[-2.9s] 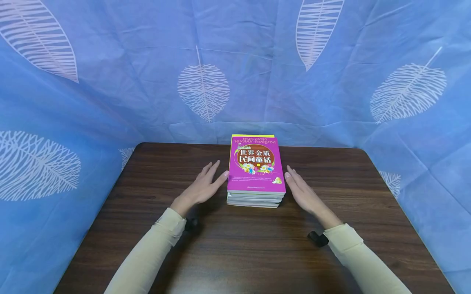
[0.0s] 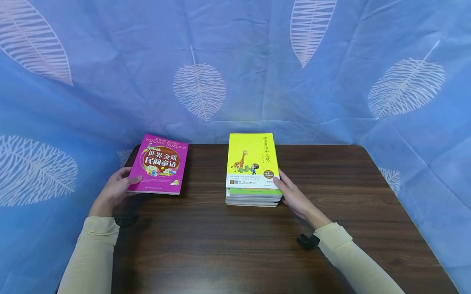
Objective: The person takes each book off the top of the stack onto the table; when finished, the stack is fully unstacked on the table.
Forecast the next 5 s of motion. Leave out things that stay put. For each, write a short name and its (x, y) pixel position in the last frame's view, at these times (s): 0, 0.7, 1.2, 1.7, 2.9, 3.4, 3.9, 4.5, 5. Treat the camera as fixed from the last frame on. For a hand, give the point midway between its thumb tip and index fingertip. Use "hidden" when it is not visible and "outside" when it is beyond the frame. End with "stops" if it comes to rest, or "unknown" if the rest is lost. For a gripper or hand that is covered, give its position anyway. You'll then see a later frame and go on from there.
magenta folk tales book: (159, 163) (157, 172) (156, 173) (156, 173) stops
yellow giraffe book: (252, 160) (252, 160) (252, 160) (252, 160) (252, 161) (248, 161) (230, 161) (202, 162) (202, 170)
left hand: (144, 172) (138, 179) (138, 184) (142, 182) (236, 165) (238, 169) (218, 164) (191, 167) (191, 176)

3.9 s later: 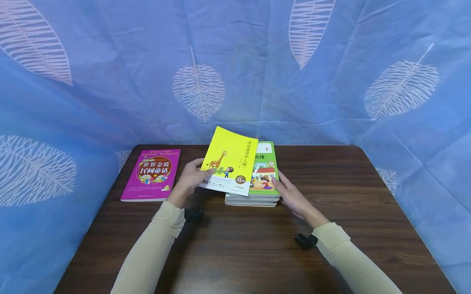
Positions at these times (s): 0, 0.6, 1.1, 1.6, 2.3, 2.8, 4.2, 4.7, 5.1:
yellow giraffe book: (229, 161) (201, 163) (202, 171) stops
green book with farmhouse picture: (263, 169) (263, 169) (263, 169) (263, 169) (263, 169) (252, 168) (299, 170) (298, 175) (298, 176)
left hand: (217, 164) (190, 167) (190, 176) (191, 178) (224, 171) (235, 174) stops
right hand: (280, 172) (280, 172) (280, 172) (281, 172) (280, 173) (283, 175) (330, 176) (327, 180) (328, 182)

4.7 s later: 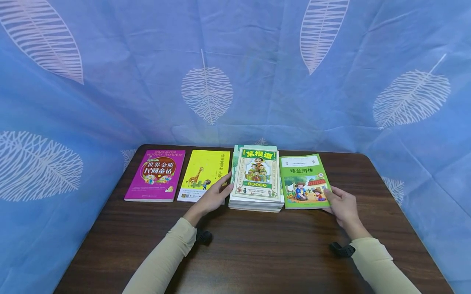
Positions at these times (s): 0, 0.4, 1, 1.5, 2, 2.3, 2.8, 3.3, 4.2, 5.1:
cream book with green title: (258, 174) (258, 174) (258, 174) (258, 174) (257, 174) (263, 174) (280, 175) (309, 173) (356, 182) (353, 188)
right hand: (333, 187) (333, 189) (331, 181) (291, 179) (284, 184) (290, 184) (309, 183) (341, 181) (390, 193) (390, 198)

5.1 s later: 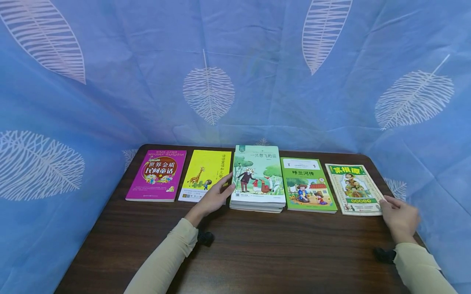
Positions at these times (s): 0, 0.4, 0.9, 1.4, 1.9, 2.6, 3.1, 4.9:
mint green illustrated book: (258, 174) (258, 174) (258, 174) (258, 174) (258, 173) (251, 176) (241, 181) (133, 248)
left hand: (240, 179) (240, 179) (240, 178) (241, 179) (242, 178) (238, 182) (224, 187) (103, 262)
right hand: (392, 199) (389, 201) (353, 181) (308, 179) (288, 181) (285, 182) stops

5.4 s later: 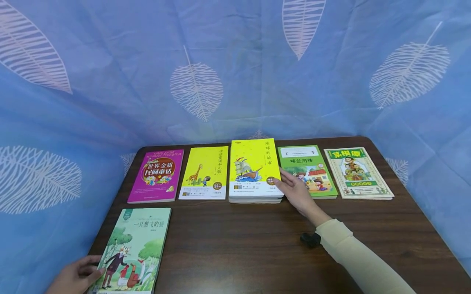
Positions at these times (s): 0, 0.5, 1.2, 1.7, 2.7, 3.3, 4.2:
yellow sailing ship book: (255, 167) (255, 167) (255, 167) (255, 167) (250, 169) (235, 177) (197, 217)
left hand: (109, 265) (110, 267) (155, 213) (221, 182) (242, 175) (224, 177) (185, 216)

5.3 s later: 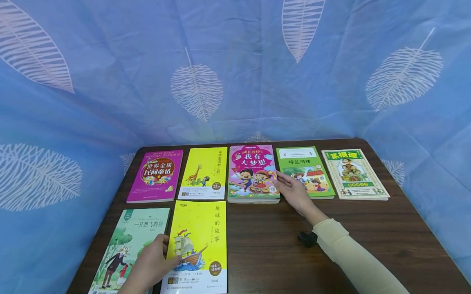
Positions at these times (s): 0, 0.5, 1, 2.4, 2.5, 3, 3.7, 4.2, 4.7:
pink cartoon children book: (253, 171) (253, 171) (253, 171) (252, 172) (251, 172) (244, 172) (239, 210) (250, 251) (255, 254)
left hand: (182, 250) (190, 237) (225, 188) (239, 176) (237, 176) (230, 178) (224, 210) (234, 247) (239, 253)

